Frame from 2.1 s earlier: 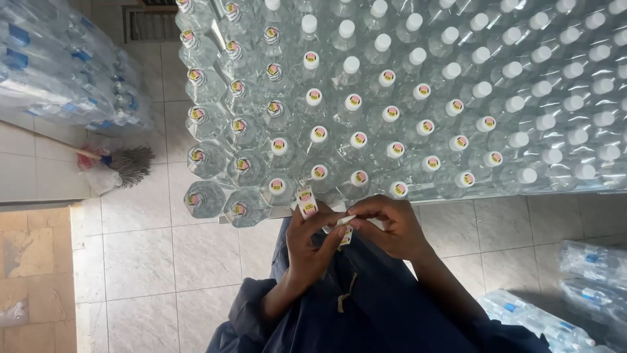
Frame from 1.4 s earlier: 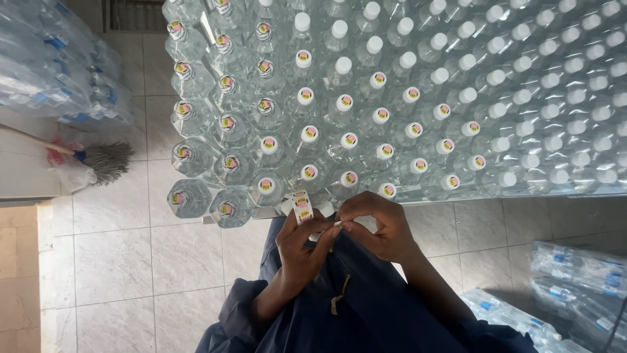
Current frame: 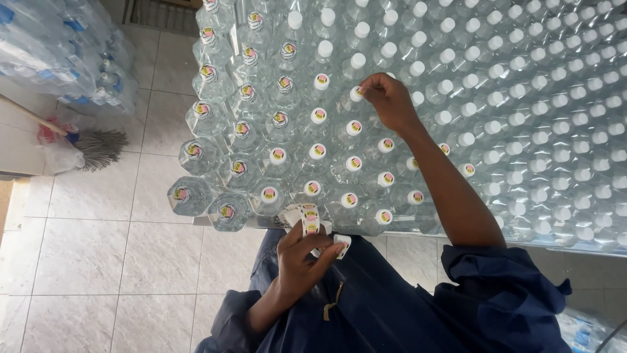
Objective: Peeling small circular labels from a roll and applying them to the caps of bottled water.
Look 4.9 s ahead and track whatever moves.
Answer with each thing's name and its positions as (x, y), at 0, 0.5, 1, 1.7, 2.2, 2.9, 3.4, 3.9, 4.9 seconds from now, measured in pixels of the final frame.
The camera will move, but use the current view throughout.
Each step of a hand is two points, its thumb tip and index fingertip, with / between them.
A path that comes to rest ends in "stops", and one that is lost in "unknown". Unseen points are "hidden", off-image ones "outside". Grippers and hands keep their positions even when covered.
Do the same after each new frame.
strip of round pink and yellow labels: (311, 220) (309, 219) (308, 218) (341, 219) (376, 218) stops
round pink and yellow label: hidden hidden hidden hidden (427, 230) (481, 135) stops
left hand: (342, 246)/(335, 245) (341, 246)/(333, 246) (337, 245)/(331, 248) (365, 245)/(369, 235) (398, 245)/(388, 242) (407, 240)/(397, 237) (403, 239)/(395, 237) (403, 239)/(393, 237) (408, 241)/(397, 240)
right hand: (363, 90)/(364, 94) (359, 90)/(369, 68) (389, 110)/(385, 109) (374, 246)/(373, 233) (422, 234)/(418, 235) (477, 137)/(476, 138) (476, 137)/(474, 139) (477, 137)/(474, 140) (478, 126)/(469, 136)

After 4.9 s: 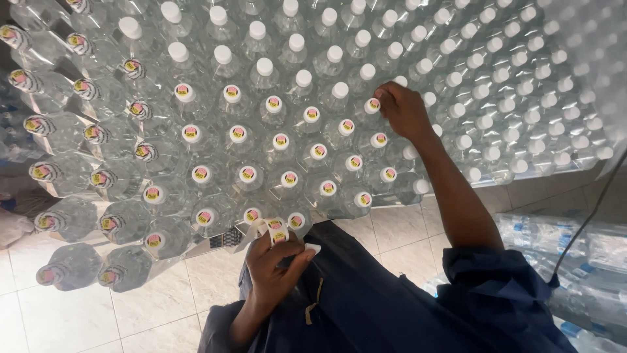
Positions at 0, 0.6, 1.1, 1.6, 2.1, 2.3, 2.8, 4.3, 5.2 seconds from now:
strip of round pink and yellow labels: (277, 230) (271, 223) (273, 226) (269, 227) (280, 223) (280, 223) (277, 223) (206, 254) (203, 258)
white backing paper strip: hidden hidden hidden hidden hidden hidden hidden (268, 268) (296, 218)
round pink and yellow label: hidden hidden (314, 234) (429, 176) (422, 187) stops
left hand: (312, 250)/(303, 251) (309, 241)/(301, 236) (312, 233)/(308, 230) (304, 243)/(299, 241) (314, 240)/(310, 240) (314, 239)/(309, 239) (311, 240)/(306, 240) (232, 267)/(229, 266) (234, 264)/(232, 271)
right hand: (380, 91)/(377, 102) (315, 238)/(307, 223) (315, 231)/(314, 225) (434, 179)/(434, 174) (425, 190)/(423, 191) (425, 191)/(423, 190) (424, 192)/(423, 191) (313, 290)/(293, 263) (321, 233)/(334, 210)

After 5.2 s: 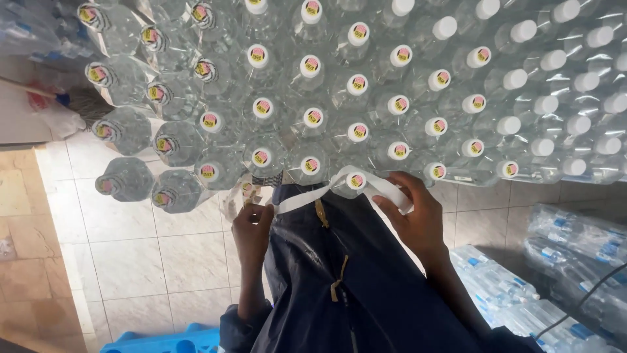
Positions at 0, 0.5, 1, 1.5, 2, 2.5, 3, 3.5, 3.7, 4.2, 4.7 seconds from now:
strip of round pink and yellow labels: (247, 196) (250, 188) (270, 207) (285, 209) (282, 215) (305, 203) (315, 198) (319, 199) (324, 197) (330, 192) (334, 189)
left hand: (274, 206)/(270, 212) (274, 204)/(271, 209) (265, 236)/(282, 229) (285, 236)/(298, 232) (267, 215)/(291, 204) (304, 205)/(315, 195) (351, 217)/(355, 198) (364, 211)/(365, 203) (366, 214)/(364, 205) (370, 210)/(369, 202) (376, 207)/(379, 203)
right hand: (375, 197)/(393, 175) (363, 201)/(368, 194) (296, 221)/(288, 211) (300, 211)/(301, 205) (300, 260)/(303, 257) (326, 247)/(323, 229) (364, 213)/(364, 193) (375, 212)/(369, 202) (388, 207)/(378, 201) (394, 199)/(380, 198) (388, 194)/(380, 195)

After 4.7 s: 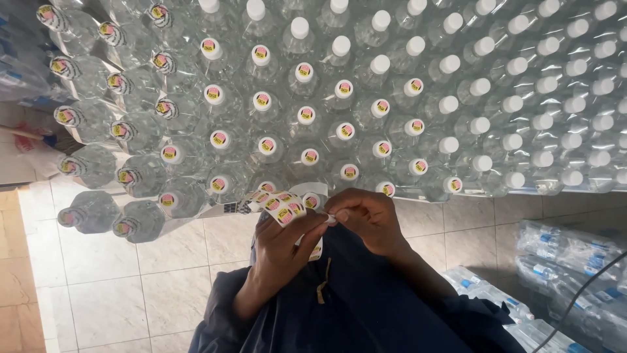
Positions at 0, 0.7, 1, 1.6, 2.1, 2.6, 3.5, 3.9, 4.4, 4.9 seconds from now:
strip of round pink and yellow labels: (285, 208) (280, 219) (279, 217) (278, 217) (275, 215) (280, 210) (280, 215) (252, 219) (246, 218) (238, 216)
round pink and yellow label: (331, 219) (458, 144) (455, 144) (453, 146) (450, 145) (453, 142) (448, 148) stops
left hand: (324, 223)/(327, 218) (315, 244)/(314, 238) (313, 241)/(311, 236) (312, 240)/(309, 233) (308, 237)/(307, 232) (312, 236)/(311, 228) (307, 235)/(313, 229) (312, 245)/(298, 218) (286, 233)/(290, 228) (285, 232)/(285, 226)
right hand: (337, 211)/(331, 212) (470, 144)/(465, 141) (468, 145)/(462, 143) (463, 147)/(459, 143) (463, 155)/(463, 136) (432, 174)/(448, 143) (312, 244)/(314, 218) (312, 232)/(316, 211) (298, 243)/(295, 229) (289, 234)/(284, 231)

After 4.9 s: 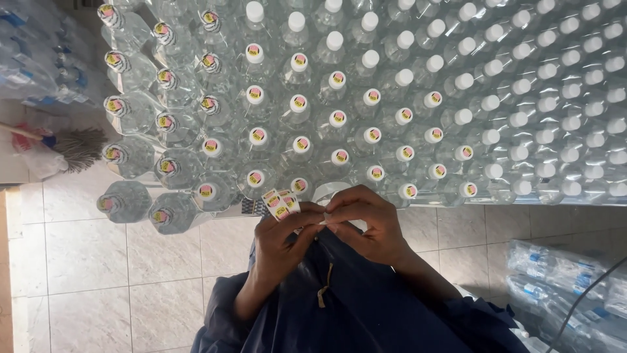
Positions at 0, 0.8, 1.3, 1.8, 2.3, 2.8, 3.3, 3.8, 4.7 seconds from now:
strip of round pink and yellow labels: (282, 204) (279, 212) (285, 208) (285, 207) (286, 206) (280, 205) (277, 203) (268, 206) (303, 206)
round pink and yellow label: (324, 220) (373, 59) stops
round pink and yellow label: hidden hidden hidden hidden hidden hidden hidden (305, 226) (427, 90)
left hand: (324, 221)/(326, 215) (318, 235)/(311, 234) (324, 231)/(317, 229) (322, 229)/(316, 228) (323, 228)/(317, 227) (318, 226)/(311, 226) (316, 235)/(304, 231) (303, 226)/(306, 219) (346, 231)/(328, 234)
right hand: (331, 222)/(327, 217) (379, 59)/(376, 60) (373, 58)/(374, 58) (373, 58)/(374, 57) (367, 56)/(374, 49) (380, 53)/(377, 54) (318, 236)/(313, 222) (310, 229)/(309, 215) (430, 91)/(429, 89)

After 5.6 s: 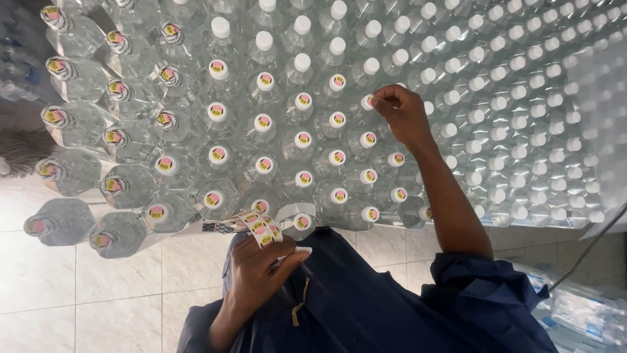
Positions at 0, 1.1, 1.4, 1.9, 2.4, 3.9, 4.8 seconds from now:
strip of round pink and yellow labels: (265, 228) (253, 214) (252, 216) (265, 220) (253, 229) (178, 250) (188, 241)
round pink and yellow label: hidden hidden hidden (311, 224) (302, 231) (301, 62) (301, 66)
left hand: (308, 251)/(291, 257) (297, 231)/(287, 233) (296, 230)/(286, 221) (309, 231)/(307, 225) (299, 240)/(290, 244) (195, 296)/(189, 292) (205, 288)/(196, 283)
right hand: (373, 101)/(374, 102) (309, 240)/(299, 214) (301, 225)/(295, 213) (316, 227)/(311, 209) (307, 226)/(303, 221) (302, 61)/(301, 62) (299, 63)/(310, 43)

